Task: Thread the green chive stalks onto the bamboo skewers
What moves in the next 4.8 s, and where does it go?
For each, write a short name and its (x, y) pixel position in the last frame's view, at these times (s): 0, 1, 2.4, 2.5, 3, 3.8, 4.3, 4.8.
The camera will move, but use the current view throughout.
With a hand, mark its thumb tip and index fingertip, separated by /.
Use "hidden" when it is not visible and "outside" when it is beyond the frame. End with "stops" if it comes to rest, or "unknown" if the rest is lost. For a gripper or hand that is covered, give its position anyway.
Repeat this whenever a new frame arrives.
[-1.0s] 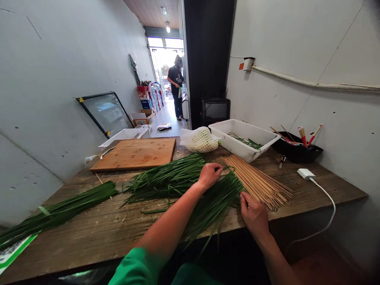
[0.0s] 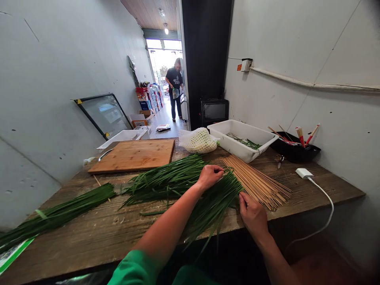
skewer of green chives: (217, 201) (217, 201) (281, 147) (298, 143) (240, 186) (227, 191) stops
left hand: (222, 172)/(224, 172) (221, 174)/(225, 174) (214, 176)/(218, 178) (216, 178)/(218, 179) (220, 177)/(220, 180) (225, 170)/(228, 167) (227, 168)/(229, 165) (234, 166)/(236, 164)
right hand: (241, 196)/(237, 195) (241, 196)/(237, 195) (300, 170)/(292, 171) (314, 169)/(302, 174) (270, 182)/(272, 190) (249, 190)/(245, 188) stops

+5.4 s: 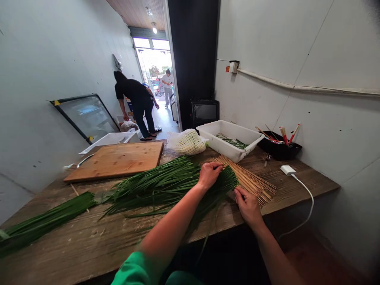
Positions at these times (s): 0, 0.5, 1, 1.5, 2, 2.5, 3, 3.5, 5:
skewer of green chives: (215, 192) (215, 192) (215, 193) (215, 193) (215, 192) (215, 193) (216, 193) (220, 191) (208, 211)
left hand: (222, 167)/(225, 165) (222, 167)/(225, 165) (223, 170)/(227, 168) (221, 167)/(225, 167) (222, 167)/(225, 165) (222, 167)/(225, 167) (222, 169)/(226, 168) (233, 183)/(232, 182) (212, 179)/(215, 180)
right hand: (235, 190)/(231, 190) (235, 190)/(231, 190) (235, 190)/(231, 189) (235, 190)/(231, 189) (235, 190)/(231, 189) (235, 190)/(231, 190) (235, 190)/(231, 189) (243, 189)/(238, 191) (235, 210)/(230, 206)

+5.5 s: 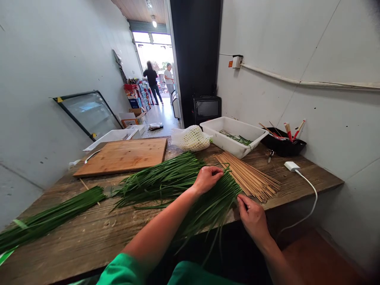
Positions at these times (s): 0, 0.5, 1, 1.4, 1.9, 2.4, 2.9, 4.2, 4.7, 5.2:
left hand: (222, 174)/(224, 174) (220, 173)/(222, 175) (220, 174)/(223, 174) (217, 170)/(220, 170) (206, 178)/(205, 178) (205, 172)/(205, 176) (217, 172)/(221, 171) (221, 173)/(225, 171) stops

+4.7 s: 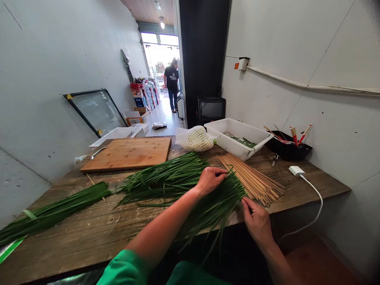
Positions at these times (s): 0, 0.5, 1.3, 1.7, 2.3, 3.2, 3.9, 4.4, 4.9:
skewer of green chives: (218, 203) (218, 202) (218, 202) (218, 202) (218, 201) (219, 203) (220, 202) (232, 181) (153, 190)
left hand: (224, 175)/(229, 173) (224, 175)/(230, 173) (224, 173)/(227, 174) (225, 174)/(229, 174) (225, 174)/(229, 173) (227, 175)/(230, 176) (234, 176)/(233, 179) (234, 198)/(231, 188) (153, 216)/(164, 196)

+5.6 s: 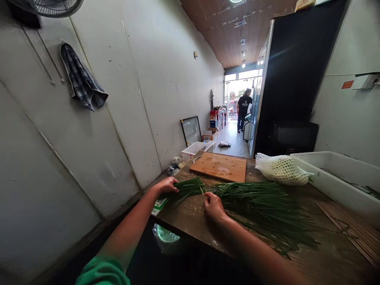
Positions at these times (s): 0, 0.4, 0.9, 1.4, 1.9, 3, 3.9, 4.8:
skewer of green chives: (185, 188) (174, 190) (189, 192) stops
single bamboo skewer: hidden hidden hidden hidden hidden (342, 270) (341, 248) (318, 248)
left hand: (178, 192)/(179, 189) (196, 186)/(193, 184) (287, 279)/(271, 268) (264, 219)/(256, 213) (289, 220)/(284, 219) (290, 215)/(287, 217) (294, 215)/(295, 216) (295, 211)/(296, 215)

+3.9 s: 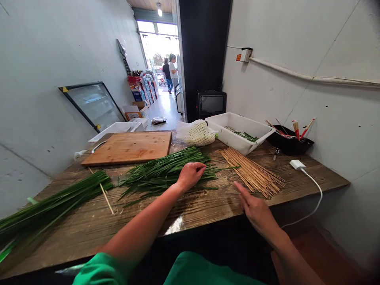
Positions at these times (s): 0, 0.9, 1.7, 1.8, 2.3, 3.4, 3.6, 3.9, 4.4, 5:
single bamboo skewer: (229, 177) (216, 185) (237, 195) (226, 193) (215, 183) (226, 213) (226, 212) (235, 207) (251, 199) (241, 212)
single chive stalk: hidden hidden hidden hidden (202, 167) (205, 169) (206, 170) (214, 181) (219, 191) (206, 189)
left hand: (204, 168)/(207, 169) (204, 166)/(206, 167) (205, 166)/(208, 168) (205, 166)/(207, 168) (204, 166)/(207, 168) (206, 168)/(208, 170) (207, 170)/(210, 171) (214, 176)/(215, 179) (211, 190)/(211, 191) (211, 169)/(213, 168)
right hand: (240, 197)/(233, 185) (226, 203)/(218, 190) (243, 198)/(246, 210) (232, 194)/(230, 202) (217, 190)/(213, 180) (214, 186)/(210, 180) (215, 186)/(211, 180) unknown

